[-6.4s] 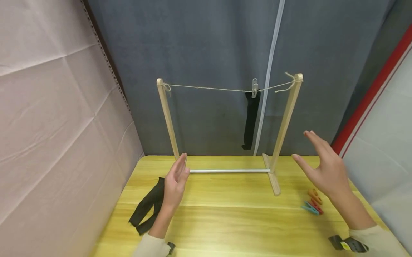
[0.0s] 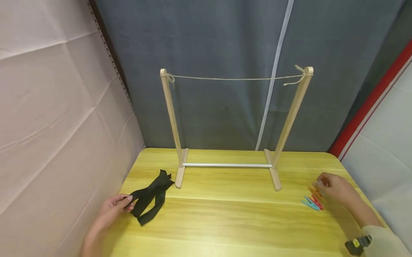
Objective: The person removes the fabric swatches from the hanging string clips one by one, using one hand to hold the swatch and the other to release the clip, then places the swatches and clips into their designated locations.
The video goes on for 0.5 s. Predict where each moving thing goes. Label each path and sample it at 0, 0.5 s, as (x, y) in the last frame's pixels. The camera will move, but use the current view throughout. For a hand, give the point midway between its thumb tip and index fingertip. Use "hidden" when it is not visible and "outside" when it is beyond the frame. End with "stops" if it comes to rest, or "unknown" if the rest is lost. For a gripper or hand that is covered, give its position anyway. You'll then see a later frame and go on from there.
left hand: (132, 200) (134, 211)

